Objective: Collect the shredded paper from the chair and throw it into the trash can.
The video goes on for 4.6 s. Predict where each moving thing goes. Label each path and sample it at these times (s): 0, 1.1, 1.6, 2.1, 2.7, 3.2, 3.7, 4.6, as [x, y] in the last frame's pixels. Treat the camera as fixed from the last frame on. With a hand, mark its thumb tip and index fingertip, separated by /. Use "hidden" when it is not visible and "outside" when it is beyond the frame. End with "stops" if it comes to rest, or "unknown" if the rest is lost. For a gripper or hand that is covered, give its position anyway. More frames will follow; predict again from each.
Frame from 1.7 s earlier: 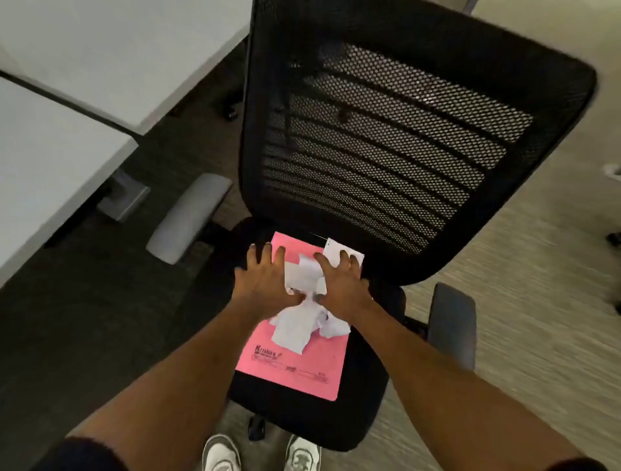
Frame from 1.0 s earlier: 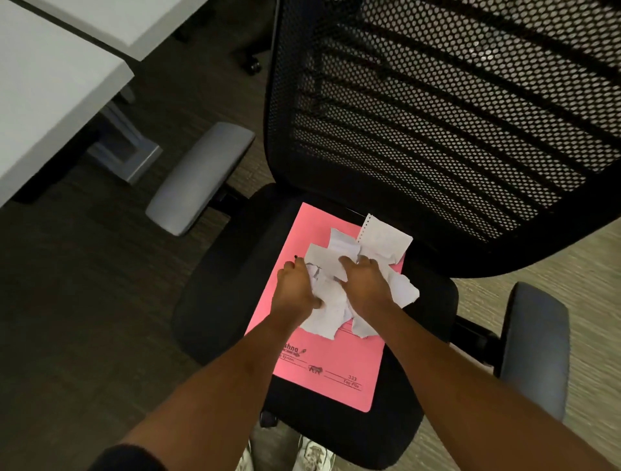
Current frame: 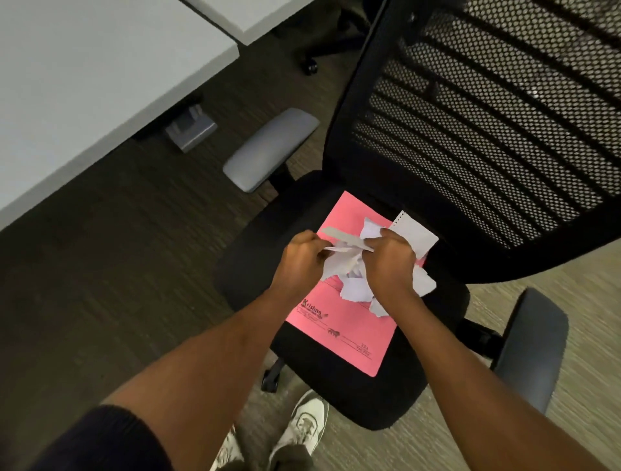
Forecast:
bunch of torn white paper: [343, 254] outside outside hidden hidden hidden hidden hidden
left hand: [327, 254]/[330, 247] outside outside outside outside [264, 308]/[258, 280] [342, 295]/[351, 238] [351, 278]/[361, 266]
right hand: [369, 251]/[374, 239] outside outside outside [2, 396]/[32, 371] [295, 297]/[318, 282] [355, 294]/[392, 259] [370, 294]/[369, 287]

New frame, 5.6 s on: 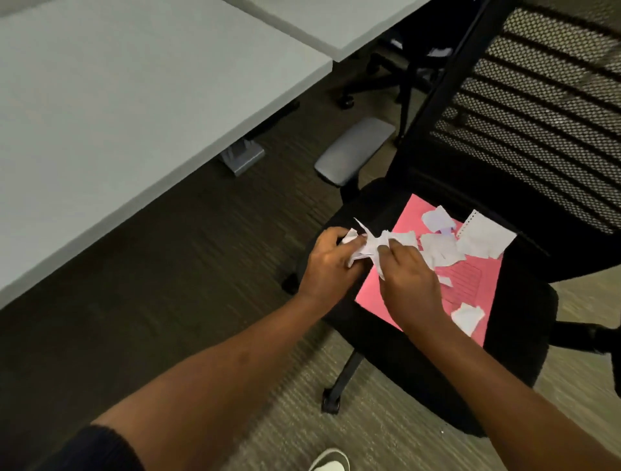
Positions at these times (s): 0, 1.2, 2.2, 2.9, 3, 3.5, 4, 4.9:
bunch of torn white paper: [371, 246] outside outside stops
bunch of torn white paper: [454, 243] [454, 243] [454, 243] [454, 243] [454, 243] [432, 247] [442, 252] [439, 271]
left hand: [359, 260]/[363, 239] outside outside [248, 324]/[238, 299] [290, 303]/[281, 280] [426, 270]/[404, 227] [453, 274]/[454, 220] [443, 273]/[440, 235]
right hand: [390, 273]/[389, 250] outside outside [277, 281]/[295, 268] [325, 262]/[341, 248] [441, 248]/[477, 217] [446, 250]/[477, 226] [447, 329]/[471, 268]

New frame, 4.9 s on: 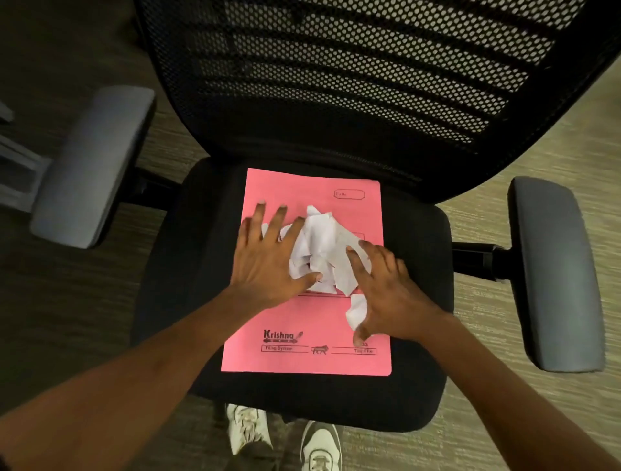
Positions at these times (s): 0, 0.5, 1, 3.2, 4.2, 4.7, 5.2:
bunch of torn white paper: [322, 253] [326, 251] [321, 243] outside outside outside outside
left hand: [319, 270]/[298, 219] [331, 290]/[303, 215] [307, 268]/[315, 234] unknown
right hand: [348, 340]/[346, 250] [334, 301]/[342, 222] [330, 259]/[321, 213] outside unknown

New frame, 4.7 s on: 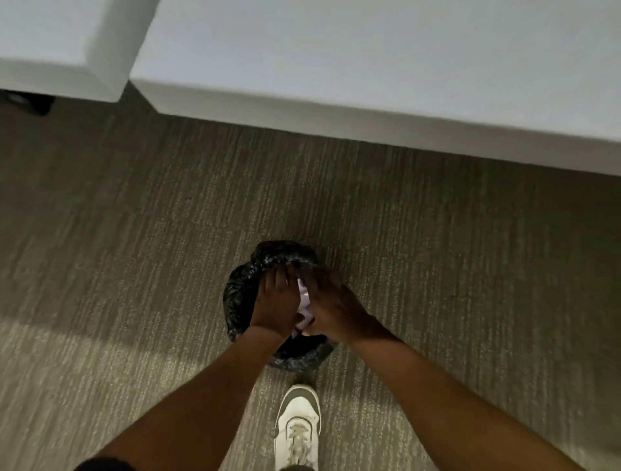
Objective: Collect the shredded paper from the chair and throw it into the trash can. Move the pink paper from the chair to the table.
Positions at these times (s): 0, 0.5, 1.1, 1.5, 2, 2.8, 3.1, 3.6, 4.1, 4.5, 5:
bunch of torn white paper: [304, 306] [359, 305] hidden hidden hidden hidden hidden hidden hidden hidden hidden
right hand: [299, 331]/[303, 267] [515, 306]/[578, 237] outside outside outside unknown

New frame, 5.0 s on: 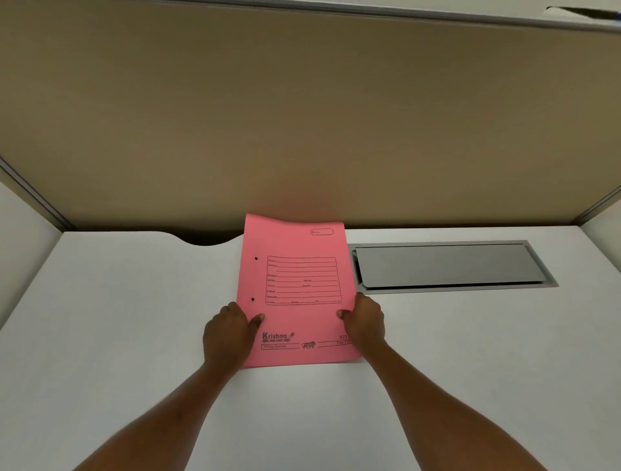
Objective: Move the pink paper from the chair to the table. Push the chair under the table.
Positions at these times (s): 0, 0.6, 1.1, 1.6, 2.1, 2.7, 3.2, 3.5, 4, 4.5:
pink paper folder: [298, 289] [301, 293] [327, 314] stops
left hand: [262, 316]/[239, 322] [302, 308]/[279, 267] [470, 321]/[426, 211] unknown
right hand: [338, 312]/[348, 306] [337, 303]/[362, 266] [511, 326]/[589, 231] unknown

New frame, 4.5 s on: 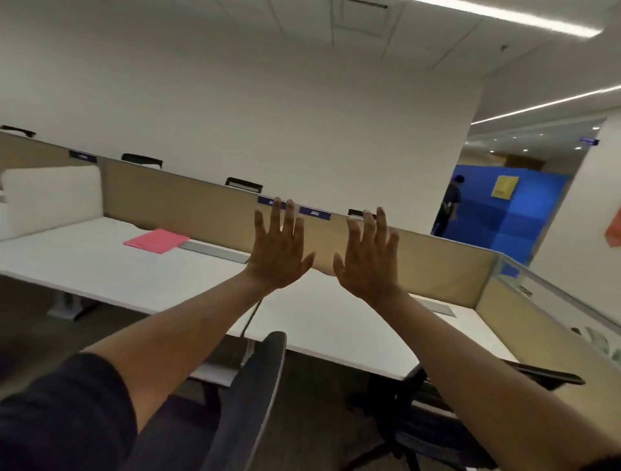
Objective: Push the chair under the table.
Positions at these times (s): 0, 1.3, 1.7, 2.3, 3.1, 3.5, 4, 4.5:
black mesh office chair: [228, 418] [207, 455] [207, 451] [148, 439] [55, 391] [45, 358] [43, 324] [65, 306]
left hand: [313, 248]/[295, 212] [269, 439]/[230, 414] [244, 432]/[220, 416] [155, 432]/[144, 411] outside/[5, 360] outside outside/[8, 280] [21, 268]/[40, 263]
right hand: [342, 256]/[355, 224] [285, 390]/[243, 378] [263, 399]/[245, 386] [196, 400]/[183, 382] [52, 369]/[63, 346] [19, 332]/[44, 315] [6, 292]/[37, 283] [40, 271]/[67, 266]

